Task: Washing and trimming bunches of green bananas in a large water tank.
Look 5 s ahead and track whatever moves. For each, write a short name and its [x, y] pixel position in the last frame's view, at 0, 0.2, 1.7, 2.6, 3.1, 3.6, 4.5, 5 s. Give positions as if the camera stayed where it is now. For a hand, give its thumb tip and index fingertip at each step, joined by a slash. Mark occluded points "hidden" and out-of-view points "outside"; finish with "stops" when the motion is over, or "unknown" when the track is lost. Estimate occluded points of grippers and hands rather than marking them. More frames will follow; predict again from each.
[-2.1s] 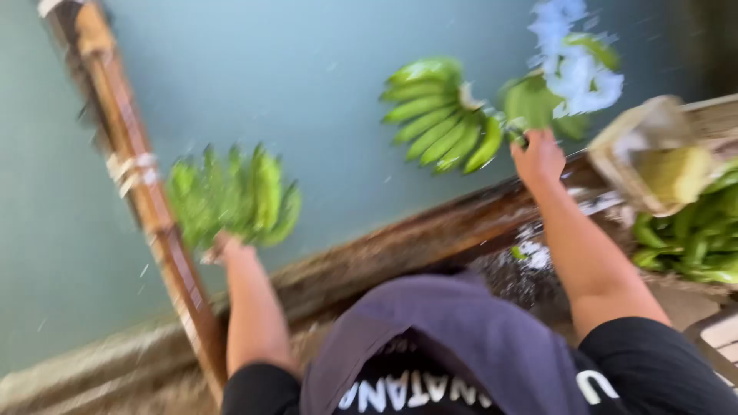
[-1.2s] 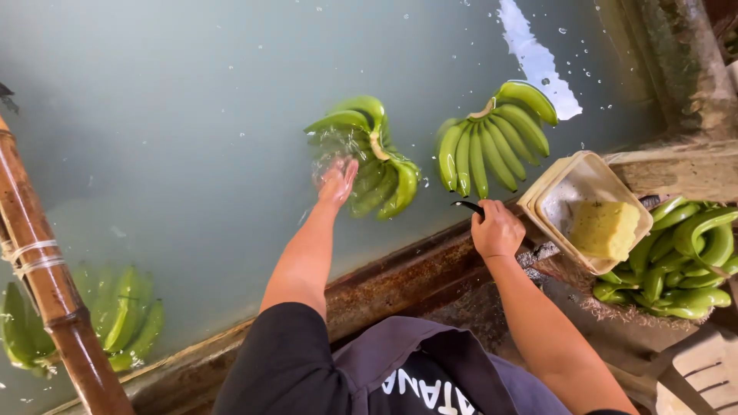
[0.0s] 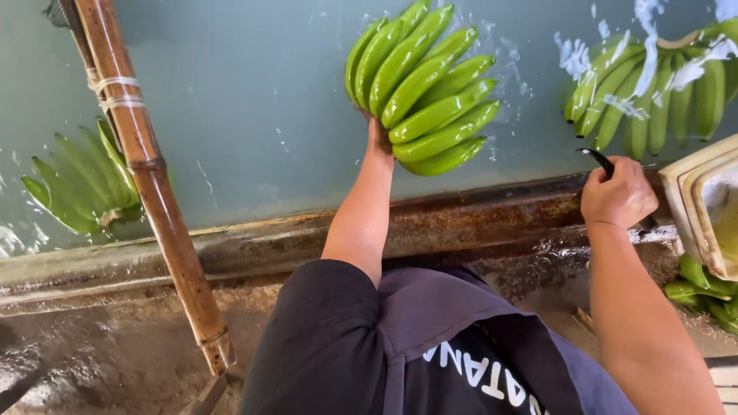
bunch of green bananas: [424, 92] [411, 80] [255, 123] stops
bunch of green bananas: [652, 92] [652, 92] [652, 92] [570, 100] [461, 126] [408, 142] [396, 110] [390, 91]
curved black knife: [600, 160] [605, 154] [588, 155] [594, 162] [621, 133] [648, 104] [654, 151] [659, 140]
left hand: [352, 89]/[385, 81] [343, 96]/[379, 79] [548, 89]/[559, 82] [493, 126]/[503, 110] [451, 148]/[446, 123] [418, 149]/[434, 125] [390, 98]/[371, 80] [329, 89]/[367, 83]
right hand: [606, 175]/[608, 170] [609, 169]/[611, 164] [593, 161]/[599, 154] [595, 166]/[600, 164] unknown

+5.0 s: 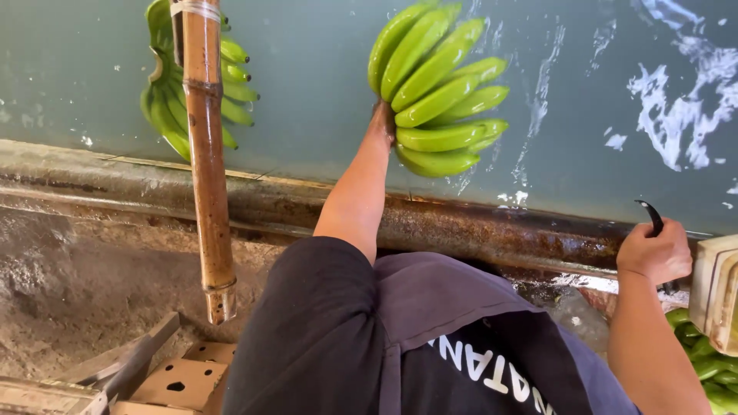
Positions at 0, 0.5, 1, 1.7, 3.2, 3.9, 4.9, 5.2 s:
bunch of green bananas: [438, 90] [444, 92] [458, 91] [461, 102] hidden hidden hidden hidden
curved black knife: [653, 216] [656, 217] [652, 220] [629, 217] [643, 192] [645, 186] stops
left hand: [375, 71]/[409, 80] [381, 77]/[406, 89] [446, 73]/[430, 70] [424, 135]/[427, 155] [340, 146]/[329, 134] [347, 166]/[347, 168] stops
right hand: [652, 239]/[651, 231] [656, 239]/[654, 232] [652, 240]/[652, 233] [633, 224]/[636, 222] [643, 204]/[648, 204] [647, 204]/[651, 203] stops

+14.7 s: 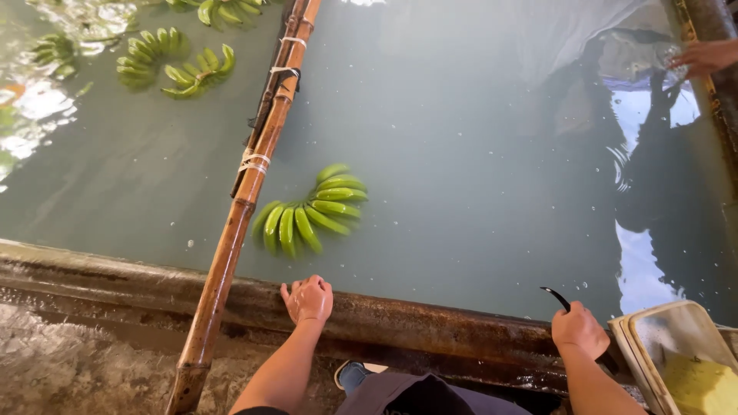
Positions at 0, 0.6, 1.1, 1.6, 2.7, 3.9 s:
bunch of green bananas: [311, 211] [289, 186] [305, 151] [332, 177] [375, 177] [400, 191]
curved black knife: [559, 297] [567, 317] [565, 318] [554, 313] [564, 305] [564, 312]
left hand: [322, 283]/[322, 290] [272, 229]/[250, 231] [296, 222]/[286, 217] [337, 227]/[315, 220] [388, 206]/[385, 208] [403, 235]/[402, 238]
right hand: [570, 313]/[573, 317] [573, 329]/[577, 340] [572, 329]/[575, 338] [560, 321]/[562, 327] [574, 324]/[572, 322] [574, 328]/[571, 326]

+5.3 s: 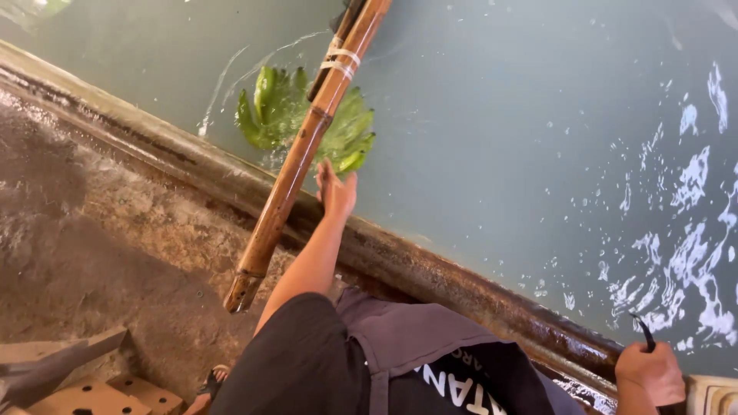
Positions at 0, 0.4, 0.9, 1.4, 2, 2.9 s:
bunch of green bananas: [307, 121] [233, 126] stops
curved black knife: [646, 332] [630, 321] [605, 326] [609, 319] [617, 315] [623, 329]
left hand: [354, 174]/[324, 158] [368, 207]/[356, 192] [352, 203]/[348, 200] [325, 207]/[304, 235] [323, 214]/[304, 245] unknown
right hand: [645, 354]/[645, 357] [629, 337]/[631, 343] [608, 340]/[613, 342] [613, 334]/[618, 336] [620, 332]/[625, 331] [627, 345]/[631, 345]

